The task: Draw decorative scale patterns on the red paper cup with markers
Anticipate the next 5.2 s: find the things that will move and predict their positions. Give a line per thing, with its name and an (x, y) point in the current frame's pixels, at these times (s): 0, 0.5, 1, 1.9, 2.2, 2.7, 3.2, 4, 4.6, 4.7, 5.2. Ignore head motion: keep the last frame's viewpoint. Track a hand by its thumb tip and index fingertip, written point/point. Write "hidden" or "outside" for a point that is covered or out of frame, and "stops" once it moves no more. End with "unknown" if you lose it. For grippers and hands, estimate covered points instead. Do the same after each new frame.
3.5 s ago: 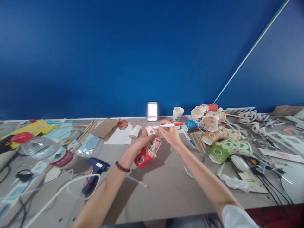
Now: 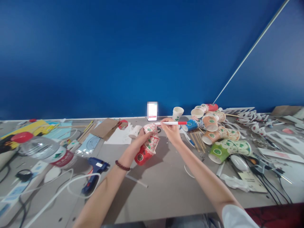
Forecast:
white marker with red cap: (171, 123) (172, 123) (171, 123) (171, 123) (172, 123) (173, 123) (173, 123) (174, 124) (167, 128) (166, 128) (164, 129)
left hand: (155, 132)/(150, 128) (150, 130)/(156, 133) (151, 130)/(154, 130) (152, 130)/(155, 130) (152, 131)/(155, 129) (152, 131)/(154, 129) (152, 130)/(155, 129) (155, 132)/(149, 128) (154, 131)/(145, 125) stops
right hand: (162, 123)/(162, 123) (162, 122)/(162, 122) (161, 123)/(161, 123) (162, 123)/(162, 124) (162, 123)/(162, 123) (163, 122)/(163, 123) (163, 123)/(164, 123) (163, 123)/(163, 123) (158, 128)/(157, 127) stops

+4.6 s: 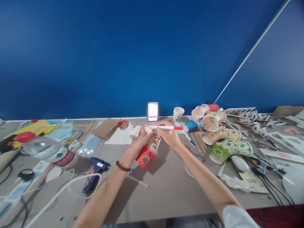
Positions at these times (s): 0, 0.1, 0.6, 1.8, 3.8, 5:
white marker with red cap: (168, 128) (167, 128) (165, 129) (169, 126) (175, 122) (175, 122)
left hand: (155, 131)/(146, 125) (156, 131)/(147, 126) (156, 133)/(148, 127) (157, 132)/(152, 129) (152, 130)/(159, 132) (152, 131)/(157, 130)
right hand: (158, 128)/(158, 127) (158, 128)/(158, 127) (157, 130)/(156, 128) (161, 127)/(160, 127) (165, 122)/(166, 123) (165, 122)/(167, 122)

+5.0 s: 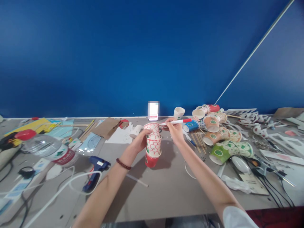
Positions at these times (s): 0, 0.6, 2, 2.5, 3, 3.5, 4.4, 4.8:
left hand: (152, 131)/(158, 130) (146, 124)/(155, 129) (151, 126)/(156, 129) (150, 126)/(156, 129) (148, 125)/(156, 128) (148, 126)/(154, 128) (151, 128)/(154, 129) (153, 129)/(156, 130)
right hand: (166, 122)/(167, 122) (167, 121)/(168, 122) (163, 123)/(163, 123) (164, 123)/(164, 123) (165, 123)/(166, 124) (164, 122)/(165, 123) (161, 124)/(162, 125) (161, 125)/(161, 125)

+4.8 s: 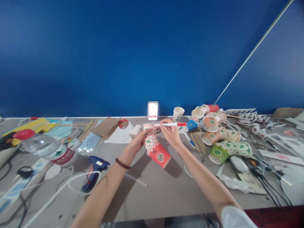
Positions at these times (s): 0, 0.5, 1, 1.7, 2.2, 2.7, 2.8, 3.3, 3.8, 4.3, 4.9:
stack of red and white paper cups with scale pattern: (154, 147) (153, 147) (153, 146) (149, 146) (147, 146) (145, 146) (145, 146) (144, 145) (145, 145) (146, 144) (147, 146)
left hand: (153, 129)/(155, 130) (150, 128)/(155, 130) (150, 127)/(153, 130) (151, 128)/(154, 131) (153, 129)/(156, 130) (151, 128)/(155, 131) (151, 128)/(155, 130) (149, 126)/(156, 130) (148, 126)/(154, 131) (147, 126)/(154, 130) (150, 128)/(155, 130)

